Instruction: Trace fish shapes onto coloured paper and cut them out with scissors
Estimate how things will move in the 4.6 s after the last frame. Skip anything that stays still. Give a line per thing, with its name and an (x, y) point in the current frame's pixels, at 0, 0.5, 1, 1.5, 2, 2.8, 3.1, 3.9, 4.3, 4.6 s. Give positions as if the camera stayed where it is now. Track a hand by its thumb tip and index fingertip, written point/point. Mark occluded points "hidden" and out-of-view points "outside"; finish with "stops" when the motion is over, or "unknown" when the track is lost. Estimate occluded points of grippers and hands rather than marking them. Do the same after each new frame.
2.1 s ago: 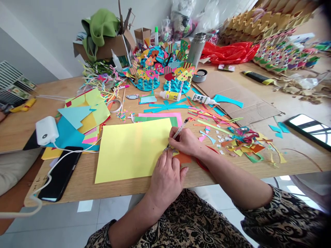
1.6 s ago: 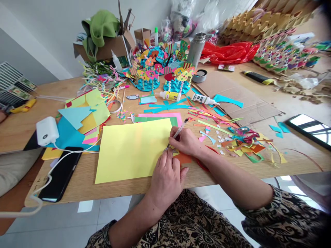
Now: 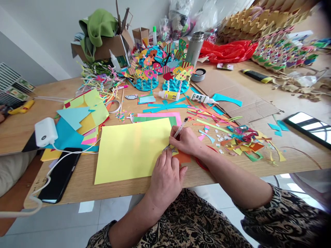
clear pen with black tip and end: (177, 133) (179, 134) (183, 134) (184, 133) (183, 134) (186, 137) stops
left hand: (185, 167)/(177, 164) (185, 167)/(177, 163) (185, 167)/(177, 163) (184, 166)/(177, 163) (182, 161)/(176, 157) (178, 161)/(176, 159) stops
right hand: (172, 140)/(174, 141) (173, 141)/(174, 142) (174, 140)/(176, 142) (175, 140)/(178, 142) (175, 140)/(177, 142) (176, 140)/(179, 143) stops

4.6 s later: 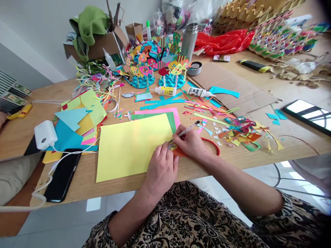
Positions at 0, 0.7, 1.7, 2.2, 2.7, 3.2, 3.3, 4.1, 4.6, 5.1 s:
left hand: (177, 157)/(174, 156) (176, 157)/(175, 148) stops

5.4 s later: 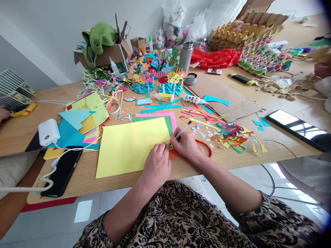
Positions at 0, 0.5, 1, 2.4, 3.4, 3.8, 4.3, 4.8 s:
clear pen with black tip and end: (180, 133) (180, 133) (183, 130) (164, 132) (164, 132) (164, 134) stops
left hand: (166, 156)/(171, 148) (168, 159)/(169, 147) (171, 159)/(169, 149) (169, 160)/(170, 161) stops
right hand: (173, 138)/(176, 140) (172, 139)/(175, 141) (171, 135)/(175, 138) (158, 138)/(161, 140) (158, 139)/(160, 142) stops

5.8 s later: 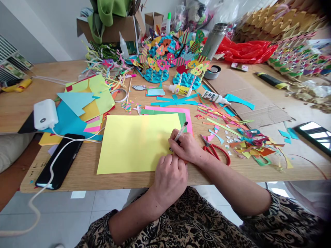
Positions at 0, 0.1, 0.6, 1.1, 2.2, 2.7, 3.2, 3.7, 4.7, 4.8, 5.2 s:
clear pen with black tip and end: (179, 135) (179, 135) (179, 135) (180, 135) (193, 156) (195, 156) (225, 170) (198, 158) (195, 159) stops
left hand: (184, 164)/(182, 169) (183, 164)/(182, 169) (182, 164)/(182, 169) (182, 165)/(182, 168) (182, 156)/(180, 158) (176, 147)/(180, 148) stops
right hand: (171, 141)/(174, 144) (171, 141)/(174, 145) (171, 142)/(174, 145) (172, 141)/(176, 145) (191, 151)/(186, 152) (192, 150)/(185, 151) (205, 159)/(192, 150) (183, 157)/(183, 157) (181, 156)/(179, 156) stops

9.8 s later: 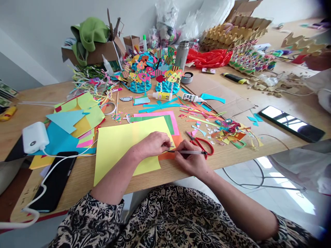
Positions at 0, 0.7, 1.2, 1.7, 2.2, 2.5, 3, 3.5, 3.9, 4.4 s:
clear pen with black tip and end: (189, 152) (189, 151) (189, 150) (190, 150) (191, 149) (191, 148) (191, 148) (206, 146) (199, 138) (197, 136)
right hand: (177, 154)/(179, 155) (177, 152)/(180, 154) (178, 152)/(180, 154) (178, 151)/(180, 153) (179, 150)/(181, 152) (179, 150)/(181, 151) (179, 149)/(183, 151) (189, 143)/(191, 143) (184, 141)/(186, 142) (182, 139)/(184, 141)

